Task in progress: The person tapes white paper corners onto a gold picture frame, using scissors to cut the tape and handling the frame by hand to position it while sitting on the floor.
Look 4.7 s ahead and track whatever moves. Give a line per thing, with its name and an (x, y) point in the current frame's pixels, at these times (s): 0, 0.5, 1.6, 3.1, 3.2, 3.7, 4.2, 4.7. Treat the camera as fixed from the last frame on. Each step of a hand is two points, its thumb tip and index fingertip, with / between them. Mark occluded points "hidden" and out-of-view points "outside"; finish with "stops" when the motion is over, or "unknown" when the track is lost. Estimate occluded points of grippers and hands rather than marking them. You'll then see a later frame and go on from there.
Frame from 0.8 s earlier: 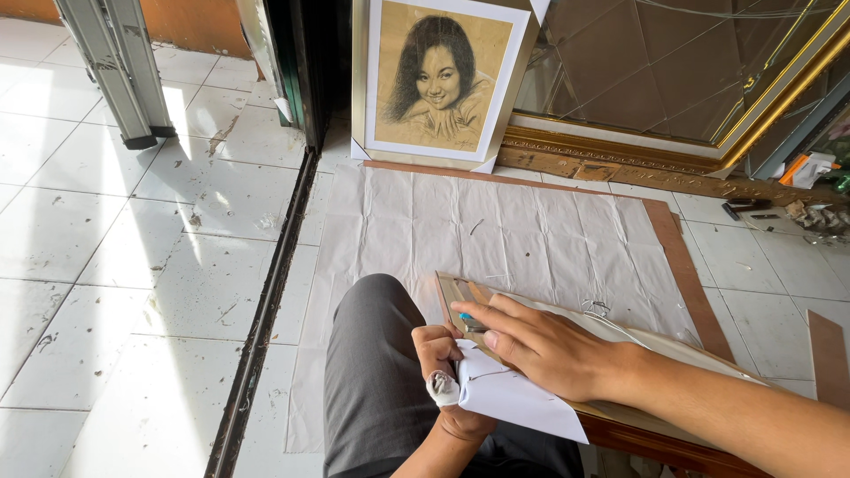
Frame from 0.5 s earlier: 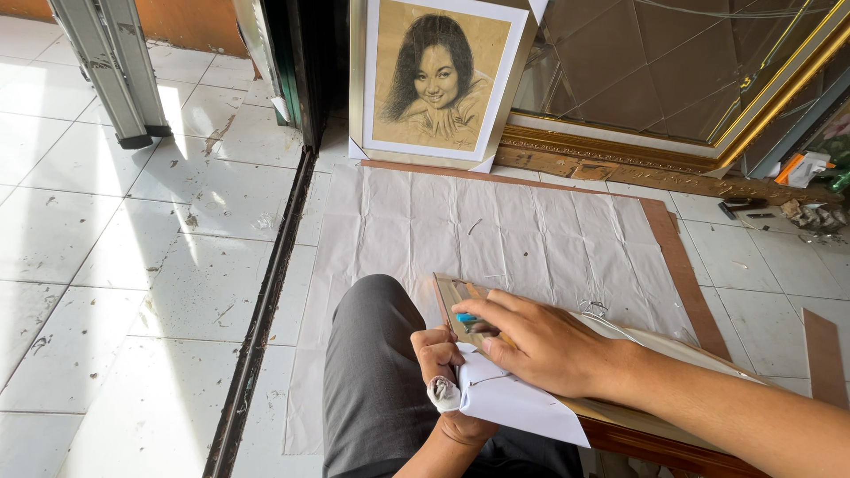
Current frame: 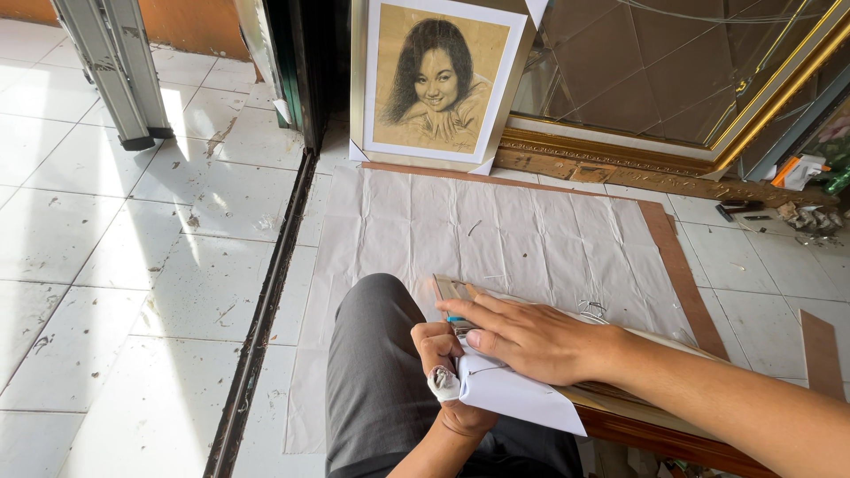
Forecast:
gold picture frame with couple photo: (624, 405) (627, 408) (643, 411) (697, 290) (675, 279) (680, 206) (525, 101) (370, 61)
metal stapler with teal tip: (462, 325) (468, 340) (491, 322) (542, 147) (543, 134) outside outside (703, 84)
white paper corner: (509, 390) (510, 396) (511, 386) (532, 191) (534, 180) outside outside hidden
left hand: (453, 379)/(462, 368) (448, 412)/(462, 331) (448, 377)/(462, 321) (454, 149)/(492, 147) (425, 182)/(448, 166) (341, 209)/(349, 239) outside outside
right hand: (471, 342)/(443, 311) (496, 359)/(463, 359) (492, 334)/(520, 347) (521, 212)/(544, 163) (531, 210)/(538, 150) outside outside (701, 47)/(659, 78)

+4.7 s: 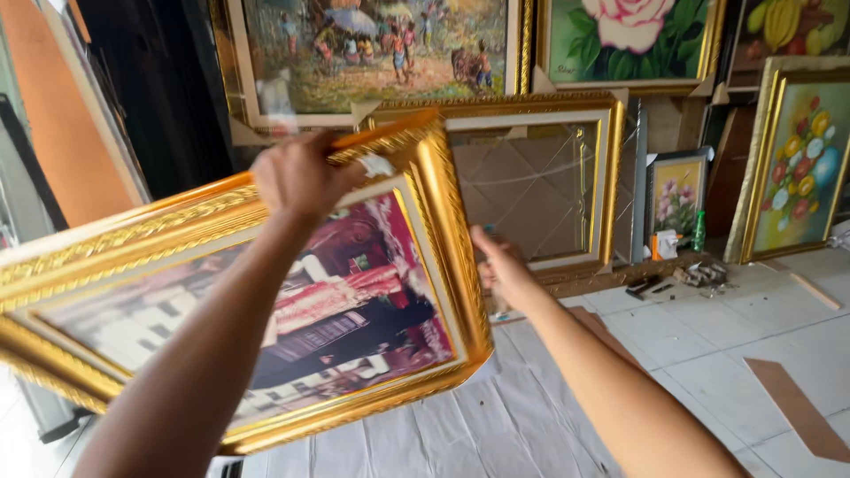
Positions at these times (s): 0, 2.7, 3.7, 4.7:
gold picture frame with couple photo: (252, 305) (398, 374) (285, 354) (299, 345)
metal stapler with teal tip: (489, 242) outside (504, 330) (489, 317)
white paper corner: hidden outside (474, 277) (474, 276)
left hand: (378, 163)/(339, 152) (455, 257)/(430, 273) (452, 291)/(437, 264) (457, 295)/(456, 278)
right hand: (469, 227)/(467, 244) outside (495, 306)/(501, 315) (475, 307)/(510, 278)

